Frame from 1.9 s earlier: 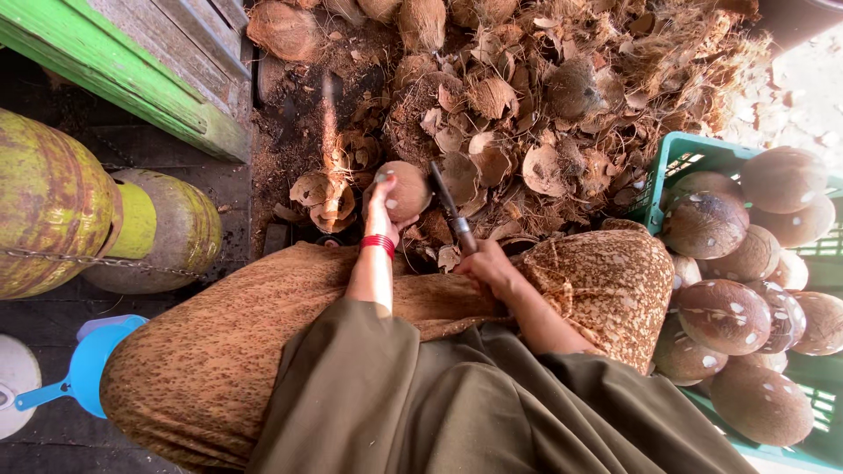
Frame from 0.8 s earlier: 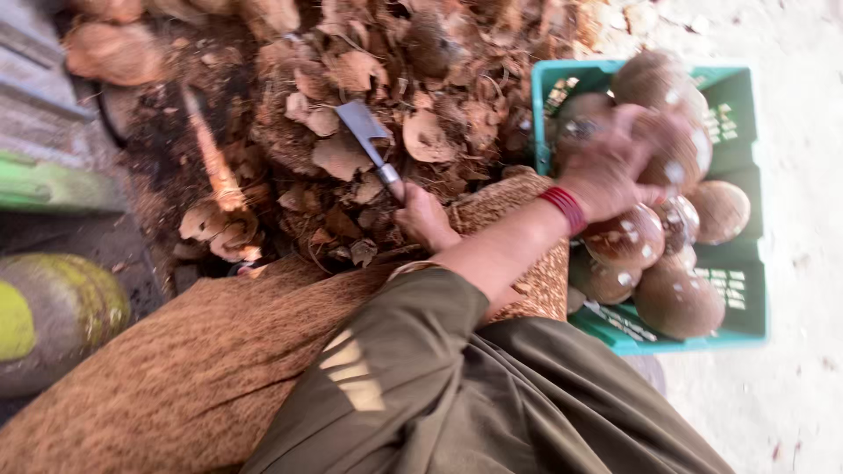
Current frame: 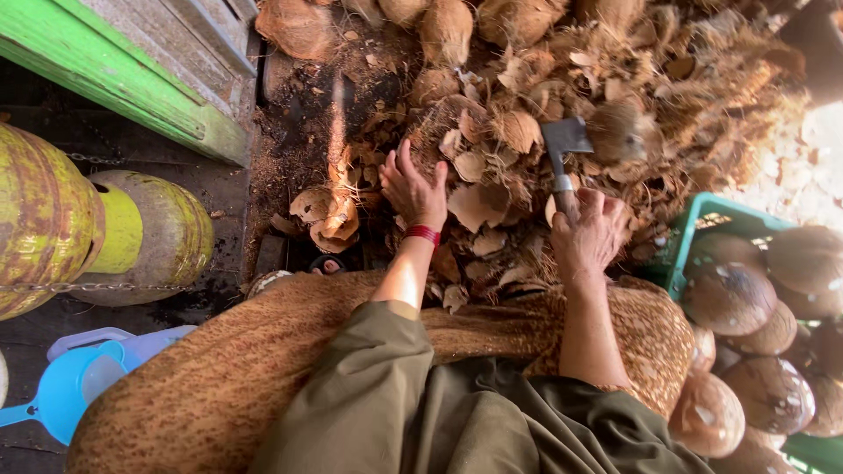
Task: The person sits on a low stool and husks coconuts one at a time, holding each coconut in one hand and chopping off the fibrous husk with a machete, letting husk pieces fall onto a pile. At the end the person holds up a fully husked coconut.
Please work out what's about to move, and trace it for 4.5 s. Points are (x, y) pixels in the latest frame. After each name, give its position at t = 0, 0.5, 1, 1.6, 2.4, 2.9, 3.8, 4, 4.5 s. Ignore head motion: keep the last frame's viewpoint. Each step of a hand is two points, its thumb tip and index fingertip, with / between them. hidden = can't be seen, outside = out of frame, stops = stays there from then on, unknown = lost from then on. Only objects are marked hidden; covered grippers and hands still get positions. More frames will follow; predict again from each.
wooden-handled machete: (560, 175) (547, 141) (547, 141) (547, 141) (547, 141) (558, 170) (516, 195) (492, 222) (535, 183)
fibrous brown coconut: (433, 88) (433, 88) (397, 96) (403, 94) (474, 131) (424, 157) (418, 188) (439, 179) (424, 160)
left hand: (444, 160)/(406, 139) (459, 153)/(430, 134) (457, 172)/(429, 146) (463, 177)/(434, 151) (380, 155)/(347, 144) (439, 183)/(398, 147) (403, 175)/(392, 179) (429, 168)/(431, 183) (417, 141)/(414, 164)
right hand: (561, 215)/(578, 193) (445, 88)/(452, 89) (385, 99)/(390, 76) (389, 118)/(389, 62) (492, 119)/(506, 107) (556, 224)/(568, 176) (500, 224)/(500, 226) (473, 267)/(479, 266) (497, 238)/(510, 240)

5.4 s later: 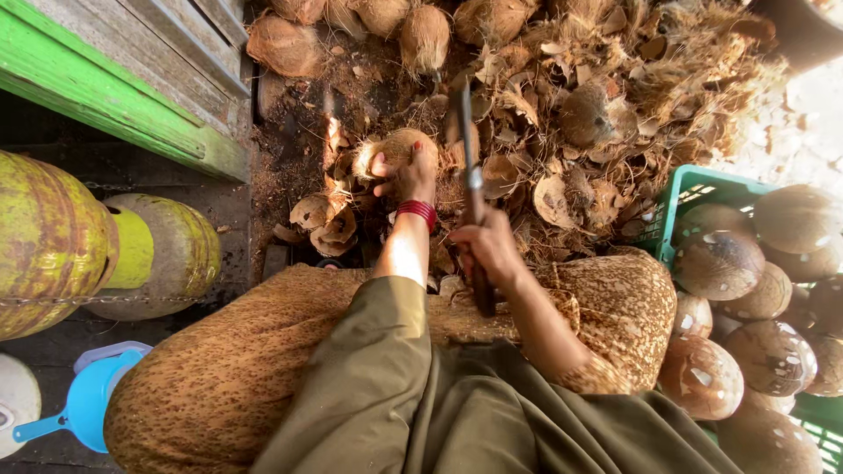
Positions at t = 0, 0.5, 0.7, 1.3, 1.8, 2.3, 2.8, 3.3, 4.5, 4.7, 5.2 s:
wooden-handled machete: (472, 175) (448, 198) (456, 194) (567, 127) (583, 174) (469, 194) (450, 216) (479, 225) (512, 216) (494, 238) (481, 238)
fibrous brown coconut: (402, 158) (397, 162) (392, 165) (427, 176) (438, 181) (421, 195) (407, 194) (428, 187) (435, 192) stops
left hand: (414, 137)/(426, 160) (391, 155)/(378, 157) (391, 146)/(365, 143) (438, 213)/(413, 154) (449, 217)/(426, 153) (426, 223)/(409, 169) (433, 196)/(392, 161) (449, 213)/(420, 160) (449, 220)/(419, 159) (452, 221)/(429, 158) (445, 221)/(426, 163)
right hand: (461, 234)/(465, 231) (443, 246)/(451, 250) (464, 242)/(466, 239) (532, 183)/(536, 178) (520, 237)/(531, 238) (468, 256)/(481, 251) (448, 266)/(454, 255) (465, 274)/(470, 268) (490, 260)/(497, 257) (475, 273)/(483, 271) (466, 264)/(472, 266)

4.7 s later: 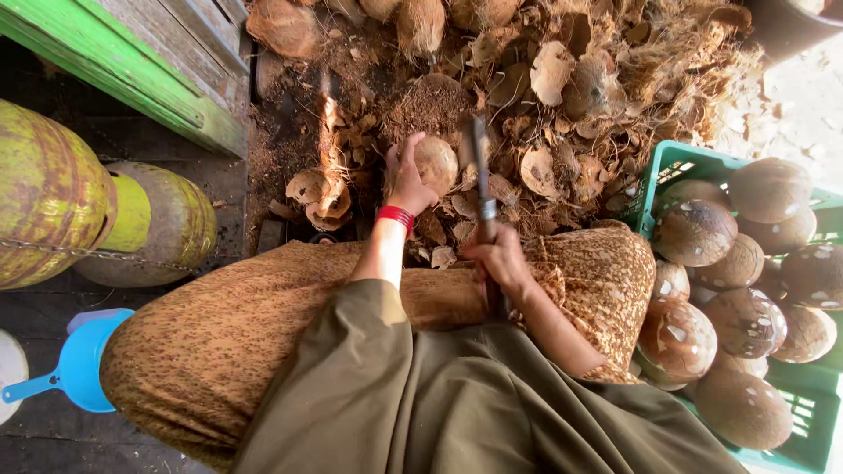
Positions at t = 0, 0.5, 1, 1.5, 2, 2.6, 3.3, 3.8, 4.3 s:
wooden-handled machete: (486, 205) (475, 204) (464, 201) (476, 204) (508, 184) (506, 195) (480, 195) (472, 203) (478, 195)
right hand: (467, 245)/(475, 243) (459, 235)/(464, 236) (463, 241)/(463, 233) (463, 248)/(468, 242) (483, 226)/(491, 225) (466, 227)/(475, 228) (460, 241)/(471, 234) (458, 247)/(465, 242) (464, 229)/(477, 229)

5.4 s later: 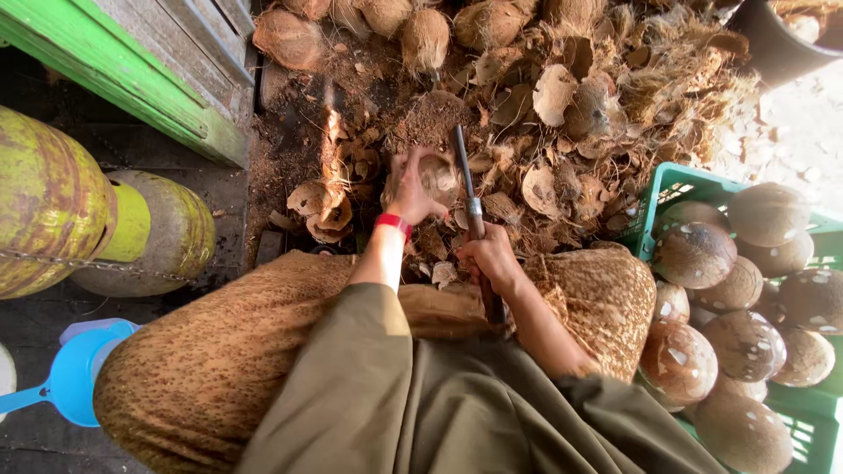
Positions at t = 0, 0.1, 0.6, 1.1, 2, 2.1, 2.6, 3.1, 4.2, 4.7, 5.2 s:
wooden-handled machete: (473, 204) (486, 202) (469, 223) (464, 215) (475, 218) (480, 206) (488, 202) (473, 216) (457, 218) (487, 204) (479, 198)
fibrous brown coconut: (433, 179) (435, 181) (425, 188) (432, 178) (427, 185) (427, 179) (434, 174) (437, 176) (412, 185) stops
left hand: (452, 213)/(431, 152) (449, 212)/(429, 152) (450, 215)/(416, 163) (447, 211)/(428, 153) (441, 205)/(420, 158) (444, 199)/(423, 150) (452, 196)/(436, 147) (455, 204)/(437, 155) (424, 211)/(406, 158) (429, 192)/(413, 154) (423, 192)/(409, 156)
right hand: (463, 252)/(468, 245) (469, 244)/(481, 243) (460, 260)/(468, 260) (457, 250)/(462, 245) (460, 254)/(466, 257) (464, 245)/(472, 246) (470, 240)/(476, 236) (455, 256)/(461, 251) (449, 257)/(456, 254) (465, 238)/(472, 237) (454, 236)/(468, 240)

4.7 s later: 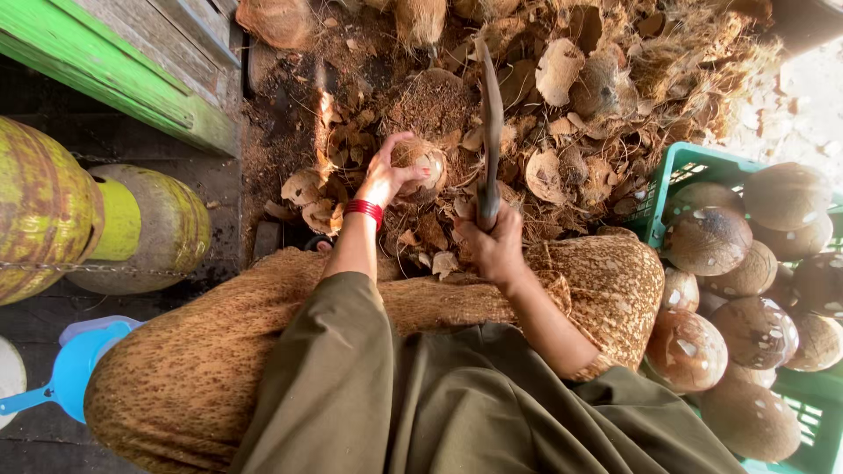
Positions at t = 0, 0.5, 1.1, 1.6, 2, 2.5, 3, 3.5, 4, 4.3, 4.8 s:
wooden-handled machete: (489, 191) (480, 185) (476, 195) (478, 188) (474, 196) (476, 191) (491, 175) (480, 174) (466, 193) (501, 181) (476, 184)
left hand: (428, 178)/(410, 137) (422, 177)/(406, 139) (434, 181)/(421, 134) (431, 172)/(418, 135) (433, 163)/(420, 133) (435, 154)/(423, 130) (431, 138)/(420, 129) (430, 133)/(425, 128) (427, 155)/(414, 134) (436, 157)/(424, 132) (436, 177)/(413, 137)

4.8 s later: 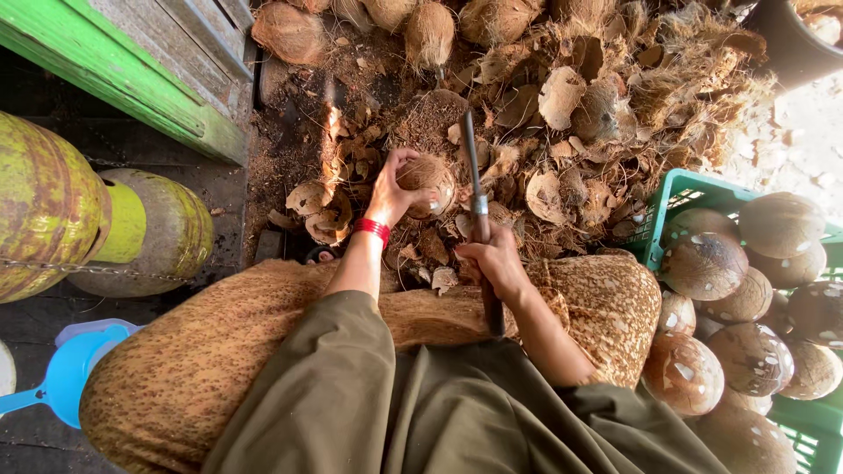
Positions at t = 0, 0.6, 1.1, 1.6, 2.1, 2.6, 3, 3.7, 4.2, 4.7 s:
wooden-handled machete: (478, 201) (464, 219) (474, 225) (476, 222) (485, 215) (556, 183) (470, 213) (468, 220) (554, 190) (480, 221)
fibrous brown coconut: (425, 184) (426, 196) (423, 193) (434, 183) (443, 192) (437, 189) (427, 180) (408, 189) (414, 191) (430, 192)
left hand: (438, 193)/(418, 153) (445, 218)/(425, 162) (437, 218)/(418, 162) (453, 213)/(431, 155) (454, 222)/(435, 166) (455, 221)/(427, 165) (445, 205)/(422, 149) (419, 184)/(390, 166) (420, 200)/(397, 160) (451, 221)/(424, 168)
right hand: (465, 250)/(473, 244) (457, 265)/(465, 259) (462, 265)/(469, 261) (455, 262)/(464, 259) (466, 265)/(476, 260) (509, 236)/(521, 227) (460, 249)/(460, 242) (451, 269)/(461, 262) (529, 233)/(537, 223) (464, 250)/(468, 245)

